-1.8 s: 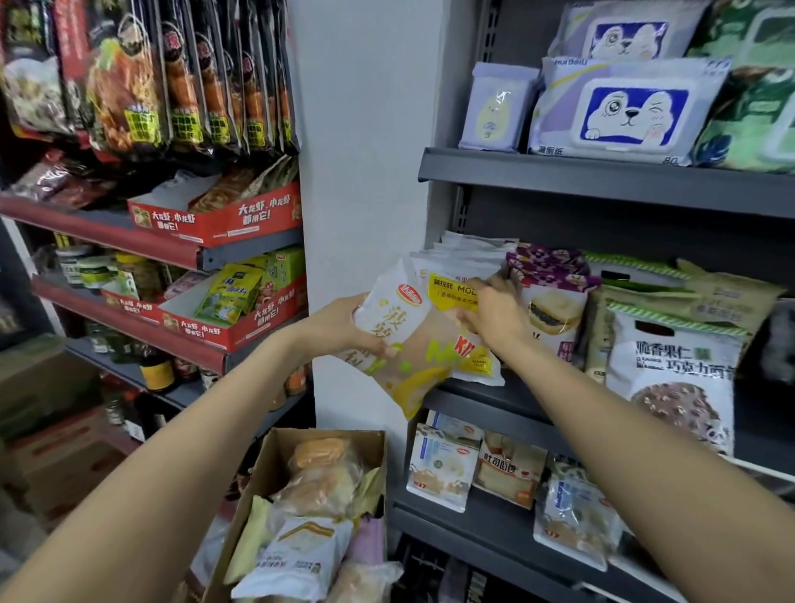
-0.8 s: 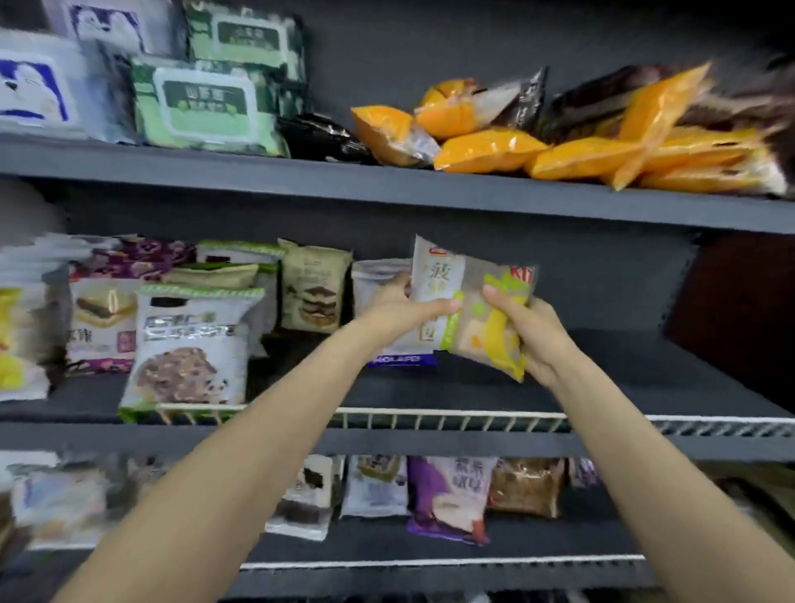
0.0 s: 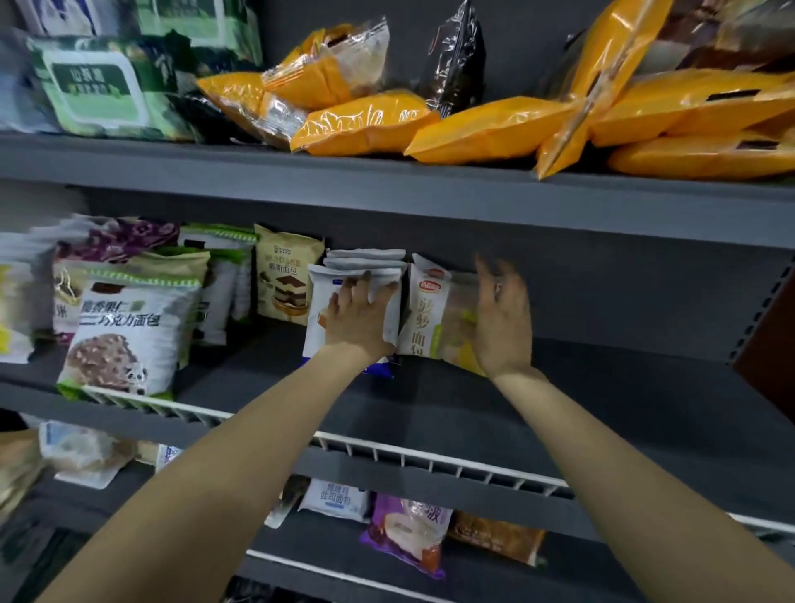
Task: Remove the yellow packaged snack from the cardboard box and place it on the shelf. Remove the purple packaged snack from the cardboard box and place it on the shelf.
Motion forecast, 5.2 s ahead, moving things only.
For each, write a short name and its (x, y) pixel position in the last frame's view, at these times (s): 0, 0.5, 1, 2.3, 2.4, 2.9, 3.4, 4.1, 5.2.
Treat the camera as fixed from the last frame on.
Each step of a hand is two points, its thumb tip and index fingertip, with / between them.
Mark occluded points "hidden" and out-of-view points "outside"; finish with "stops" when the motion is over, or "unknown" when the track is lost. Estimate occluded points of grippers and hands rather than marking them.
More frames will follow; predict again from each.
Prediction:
purple and white rice sandwich packet: hidden hidden hidden outside outside outside outside outside (43, 330)
left hand: (396, 344)/(392, 275) (284, 329)/(281, 316) outside outside outside outside outside outside outside
right hand: (469, 319)/(484, 257) (335, 329)/(322, 317) outside outside outside outside outside outside (50, 309)/(36, 250)

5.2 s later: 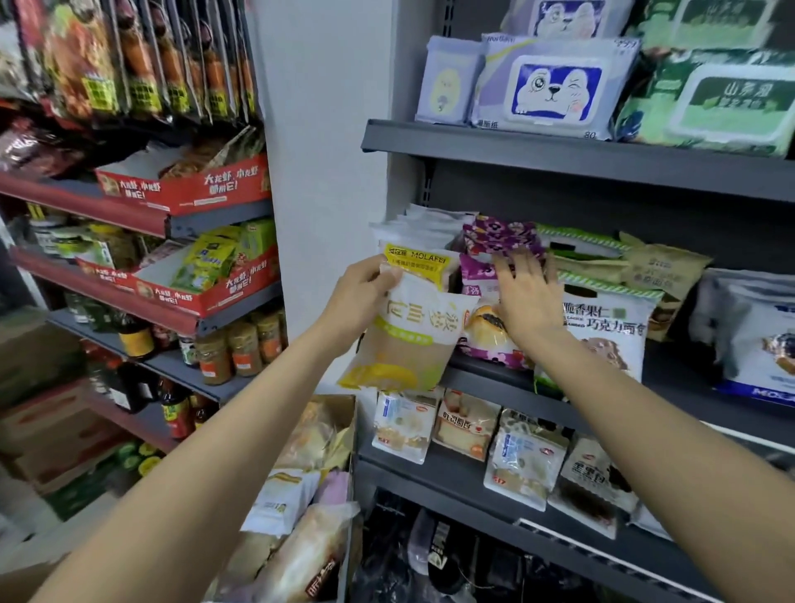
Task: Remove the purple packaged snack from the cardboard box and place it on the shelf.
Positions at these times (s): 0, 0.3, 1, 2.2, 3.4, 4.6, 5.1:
yellow and white pineapple bread packet: (410, 333) (443, 327) (635, 324) (590, 318) (610, 310) outside outside
purple and white rice sandwich packet: (491, 321) (514, 325) (501, 310) (500, 316) (509, 313) (500, 311) (500, 311)
left hand: (395, 269)/(390, 287) (415, 251)/(409, 265) (507, 314)/(505, 239) (535, 356)/(478, 290) (487, 290)/(513, 267) outside outside
right hand: (498, 302)/(500, 246) (522, 270)/(513, 263) (634, 294)/(633, 291) (612, 296)/(604, 301) (629, 287)/(625, 286) outside outside

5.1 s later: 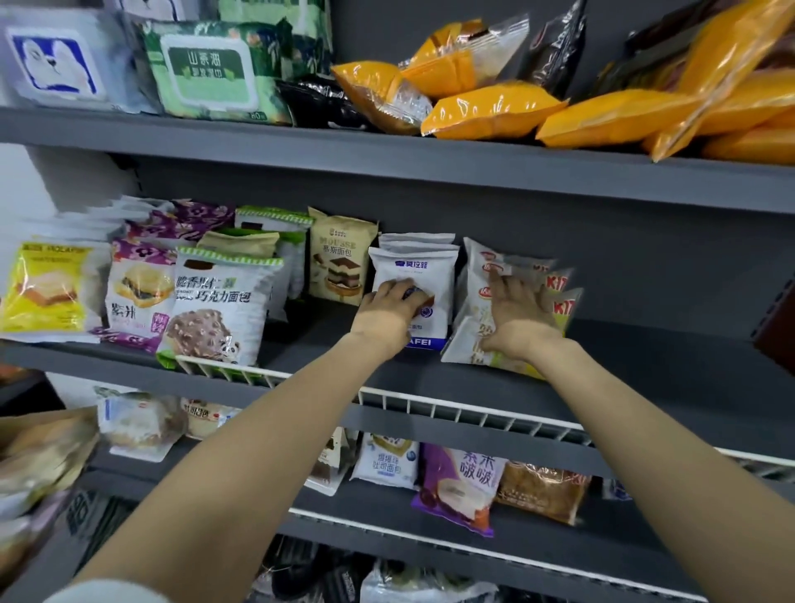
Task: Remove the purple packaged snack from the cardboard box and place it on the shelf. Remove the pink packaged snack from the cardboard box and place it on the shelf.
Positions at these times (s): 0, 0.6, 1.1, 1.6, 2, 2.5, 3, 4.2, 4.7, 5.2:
yellow and white pineapple bread packet: (507, 326) (512, 345) stops
lilac-pink mousse bread packet: hidden hidden outside outside outside outside outside (577, 374) (694, 318) (617, 281)
lilac-pink mousse bread packet: hidden hidden outside outside outside outside outside (462, 359) (607, 303) (585, 266)
left hand: (403, 328)/(426, 287) (160, 352)/(161, 351) outside outside outside outside outside (533, 373)/(485, 350) (589, 292)/(596, 307) (538, 252)/(554, 259)
right hand: (477, 340)/(494, 268) (192, 363)/(185, 361) outside outside outside outside outside (536, 362)/(589, 343) (697, 306)/(704, 314) (622, 275)/(619, 276)

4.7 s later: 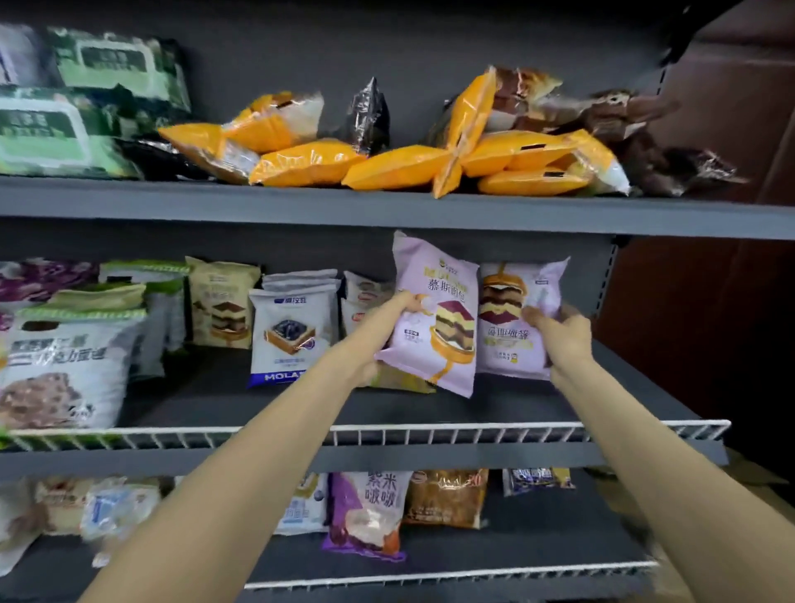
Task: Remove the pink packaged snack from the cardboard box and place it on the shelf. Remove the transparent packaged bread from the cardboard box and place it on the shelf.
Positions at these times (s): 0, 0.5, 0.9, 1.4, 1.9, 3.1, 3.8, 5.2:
yellow and white pineapple bread packet: (395, 367) (395, 367) (395, 367) (395, 367) (395, 367) (390, 354) (380, 358) (380, 358)
lilac-pink mousse bread packet: (515, 318) (469, 297) (488, 264) (516, 279) (481, 301) (484, 282) stops
lilac-pink mousse bread packet: (434, 313) (420, 287) (422, 290) (419, 289) (425, 291) (459, 318) (477, 304) (477, 304)
left hand: (425, 306)/(428, 318) (392, 277)/(403, 282) (397, 280)/(409, 281) (396, 284)/(406, 283) (402, 285)/(413, 284) (455, 324)/(428, 302) (309, 322)/(305, 323) outside
right hand: (518, 308)/(527, 314) (476, 290)/(477, 291) (464, 233)/(468, 235) (460, 307)/(469, 284) (457, 306)/(436, 293) (459, 320)/(486, 307) (355, 313)/(341, 311) outside

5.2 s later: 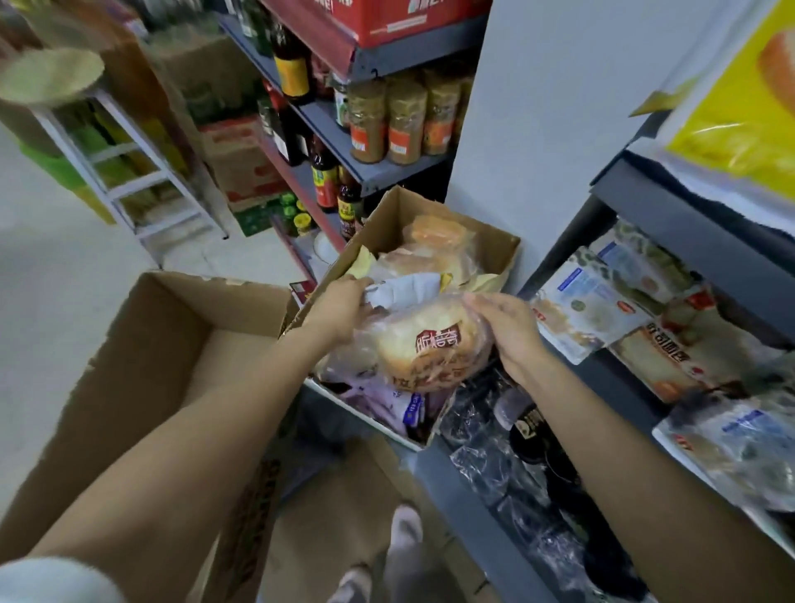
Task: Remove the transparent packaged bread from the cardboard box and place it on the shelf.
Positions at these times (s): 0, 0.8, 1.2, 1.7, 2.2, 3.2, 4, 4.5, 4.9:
round bread in clear bag: (429, 344) outside hidden hidden hidden hidden hidden hidden hidden
left hand: (374, 302)/(368, 295) outside unknown

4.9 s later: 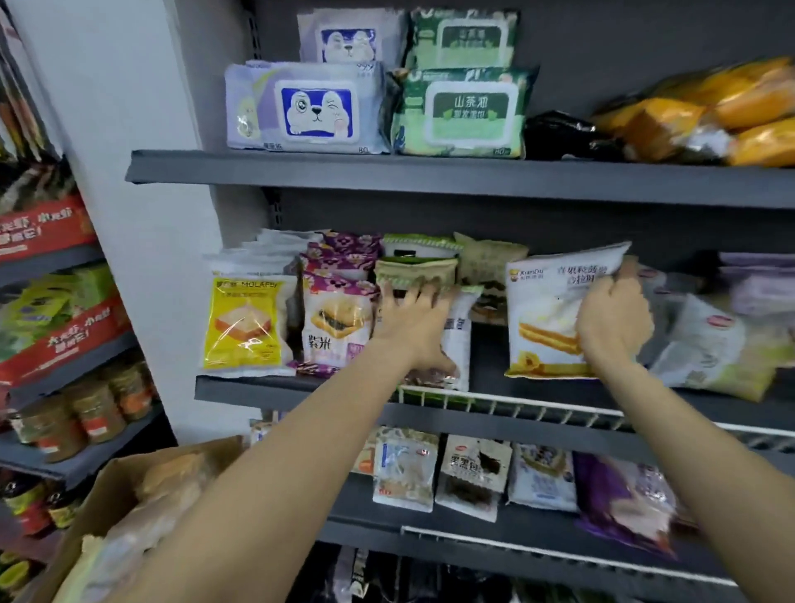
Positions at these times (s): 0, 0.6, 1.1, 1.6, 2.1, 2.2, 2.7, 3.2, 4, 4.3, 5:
white and gold toast packet: (562, 313) (573, 341) (587, 337) (597, 337) stops
round bread in clear bag: hidden hidden hidden hidden (166, 503) (166, 503) (154, 514) (192, 483) (572, 457) outside outside
round bread in clear bag: hidden hidden hidden hidden outside outside outside (91, 551) (537, 593) outside outside
left hand: (460, 371)/(450, 288) (454, 368)/(475, 290) (449, 369)/(473, 295) (407, 325)/(411, 305) (146, 483)/(142, 484) (118, 526)/(114, 518) (137, 582)/(134, 575) (105, 512)/(103, 521) (434, 402)/(438, 420) (740, 319)/(761, 347) outside
right hand: (617, 280)/(625, 274) (551, 334)/(579, 288) (604, 350)/(579, 297) (460, 329)/(444, 312) (193, 473)/(182, 477) (179, 501)/(170, 490) (191, 506)/(180, 501) (215, 439)/(221, 448) (636, 395)/(617, 415) outside outside

